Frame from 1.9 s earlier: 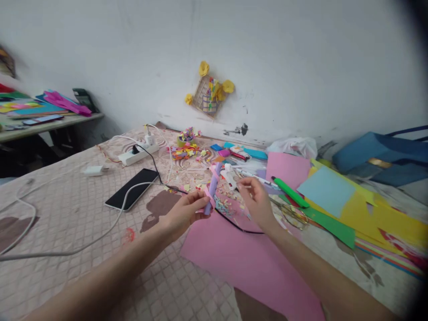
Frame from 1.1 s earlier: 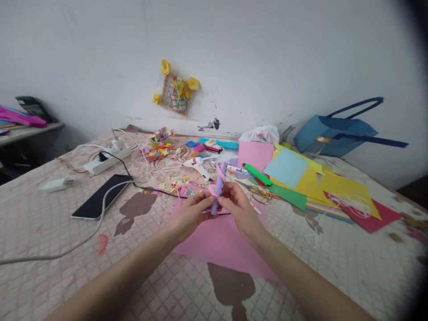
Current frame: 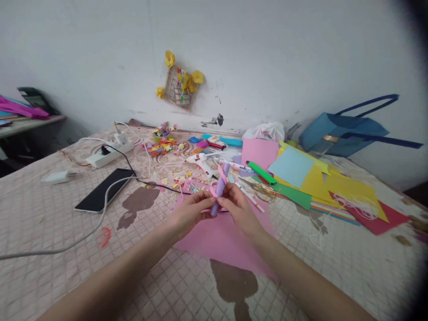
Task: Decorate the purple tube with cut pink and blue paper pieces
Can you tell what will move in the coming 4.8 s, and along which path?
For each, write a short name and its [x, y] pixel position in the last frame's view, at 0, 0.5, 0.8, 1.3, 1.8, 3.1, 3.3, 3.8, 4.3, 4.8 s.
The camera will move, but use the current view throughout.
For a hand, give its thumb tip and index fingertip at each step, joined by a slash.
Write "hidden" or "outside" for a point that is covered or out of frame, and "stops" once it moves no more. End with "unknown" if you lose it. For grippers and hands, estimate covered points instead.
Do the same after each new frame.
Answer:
purple paper tube with dots and pink spiral strip: [220, 189] [219, 188] [218, 188] [208, 178] [211, 182] [214, 180] [216, 183] [211, 199] [220, 188] [223, 188]
left hand: [216, 199]/[218, 201] [215, 198]/[216, 202] [215, 197]/[217, 200] [205, 187]/[208, 190] [206, 190]/[207, 192] [210, 195]/[211, 192] [211, 197]/[212, 193] [216, 203]/[218, 199] [216, 201]/[217, 199] [218, 205]/[220, 200]
right hand: [221, 198]/[221, 191] [219, 199]/[221, 190] [225, 193]/[221, 189] [231, 195]/[220, 190] [228, 198]/[219, 198] [229, 198]/[223, 197] [236, 197]/[231, 195] [212, 192]/[206, 189] [240, 185]/[230, 184] [232, 206]/[228, 202]

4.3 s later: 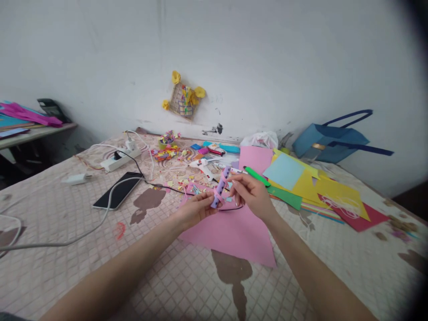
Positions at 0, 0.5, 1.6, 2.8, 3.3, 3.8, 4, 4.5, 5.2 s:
purple paper tube with dots and pink spiral strip: [220, 187] [222, 187] [224, 195] [223, 195] [220, 190] [217, 188] [218, 188] [216, 186] [224, 196]
left hand: [216, 199]/[217, 197] [218, 201]/[220, 197] [221, 206]/[221, 207] [221, 204]/[221, 208] [217, 199]/[219, 200] [215, 196]/[217, 196] [215, 198]/[216, 198] [214, 198]/[215, 197] [221, 205]/[221, 209]
right hand: [236, 183]/[228, 183] [230, 202]/[227, 199] [223, 208]/[225, 216] [225, 207]/[228, 214] [271, 194]/[272, 197] [260, 196]/[259, 198] [252, 200]/[252, 202] [253, 199]/[254, 201] [227, 207]/[227, 204]

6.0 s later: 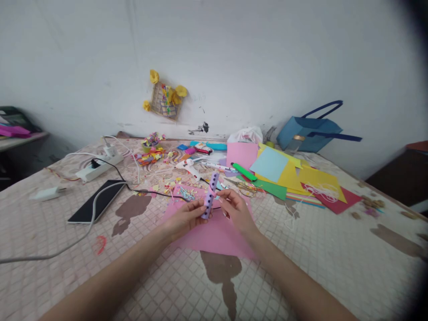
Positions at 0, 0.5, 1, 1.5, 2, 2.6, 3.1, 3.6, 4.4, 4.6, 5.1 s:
purple paper tube with dots and pink spiral strip: [210, 195] [213, 193] [213, 193] [212, 196] [210, 196] [210, 193] [164, 189] [153, 179] [157, 178] stops
left hand: [207, 208]/[210, 208] [209, 212]/[209, 205] [210, 213]/[210, 206] [207, 209]/[210, 198] [206, 209]/[209, 199] [206, 209]/[207, 200] [160, 201]/[162, 198] [152, 186]/[151, 184] [148, 184]/[149, 180] [150, 186]/[152, 184] [211, 209]/[210, 213]
right hand: [221, 199]/[219, 197] [219, 201]/[218, 201] [219, 203]/[220, 204] [224, 196]/[225, 199] [225, 195]/[225, 199] [228, 195]/[227, 203] [230, 191]/[230, 201] [228, 194]/[226, 203] [225, 195]/[224, 204] [226, 195]/[223, 203] [214, 207]/[214, 218]

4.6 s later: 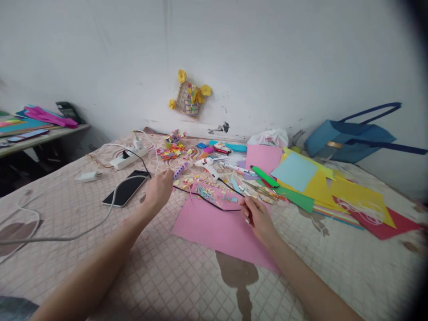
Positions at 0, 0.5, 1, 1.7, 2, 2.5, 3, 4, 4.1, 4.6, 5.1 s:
small light blue paper strip: [235, 185] [235, 185] [235, 185] [233, 181] [239, 182] [239, 207] [235, 211] [235, 219] stops
left hand: [172, 179]/[173, 178] [230, 210]/[228, 214] [239, 255]/[254, 247] [243, 264]/[256, 244] [248, 258]/[257, 242] [226, 206]/[230, 212] [229, 209]/[229, 215] [232, 218]/[226, 219] [232, 217]/[227, 218] [231, 214]/[226, 215] [230, 220]/[230, 219]
right hand: [247, 197]/[242, 206] [234, 208]/[232, 219] [245, 187]/[245, 189] [232, 181]/[235, 181] [235, 171]/[237, 170] [244, 194]/[248, 201] [240, 198]/[242, 204] [231, 212]/[237, 223] [232, 211]/[237, 222] [234, 210]/[233, 218] [244, 202]/[248, 214]

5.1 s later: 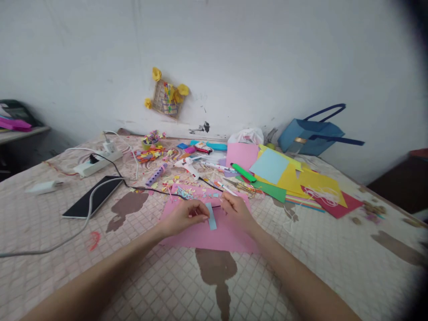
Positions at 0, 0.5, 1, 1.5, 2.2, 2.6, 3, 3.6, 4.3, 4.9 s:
small light blue paper strip: [211, 216] [211, 216] [210, 217] [209, 216] [210, 216] [210, 217] [210, 217] [210, 218] [211, 207] [212, 207]
gold-handled scissors: [243, 187] [243, 187] [243, 187] [243, 187] [243, 187] [243, 187] [246, 184] [219, 205] [223, 200] [223, 198]
left hand: [208, 219]/[209, 218] [202, 208]/[203, 211] [205, 217]/[209, 220] [208, 240]/[215, 230] [207, 230]/[211, 233] [202, 217]/[208, 218] [201, 214]/[207, 216] [201, 217]/[207, 218] [202, 217]/[208, 211] [203, 216]/[208, 213]
right hand: [221, 199]/[225, 211] [242, 190]/[242, 192] [239, 194]/[240, 198] [235, 199]/[237, 201] [235, 196]/[235, 199] [247, 190]/[245, 188] [250, 184]/[250, 184] [216, 214]/[221, 212] [215, 208]/[219, 205] [216, 206]/[220, 203]

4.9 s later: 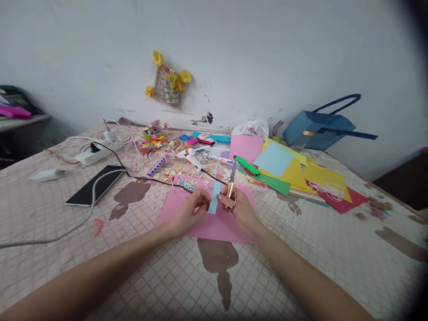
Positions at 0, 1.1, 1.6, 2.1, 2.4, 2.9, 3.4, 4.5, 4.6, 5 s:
small light blue paper strip: [215, 198] [206, 191] [203, 186] [192, 176] [191, 176] [190, 176] [190, 176] [200, 184] [206, 191] [215, 197]
gold-handled scissors: [230, 188] [225, 190] [222, 191] [209, 207] [209, 208] [208, 207] [209, 208] [217, 196] [221, 191] [230, 188]
left hand: [206, 207]/[211, 204] [210, 199]/[204, 204] [206, 194]/[201, 199] [195, 182]/[192, 187] [195, 181]/[191, 187] [194, 181]/[190, 187] [194, 181]/[190, 187] [203, 190]/[198, 195] [209, 199]/[203, 204] [208, 206]/[213, 196]
right hand: [219, 197]/[224, 195] [215, 199]/[219, 201] [213, 200]/[218, 203] [205, 212]/[212, 221] [206, 213]/[212, 222] [206, 213]/[211, 221] [205, 213]/[211, 221] [213, 200]/[216, 210] [213, 198]/[217, 204] [218, 197]/[223, 195]

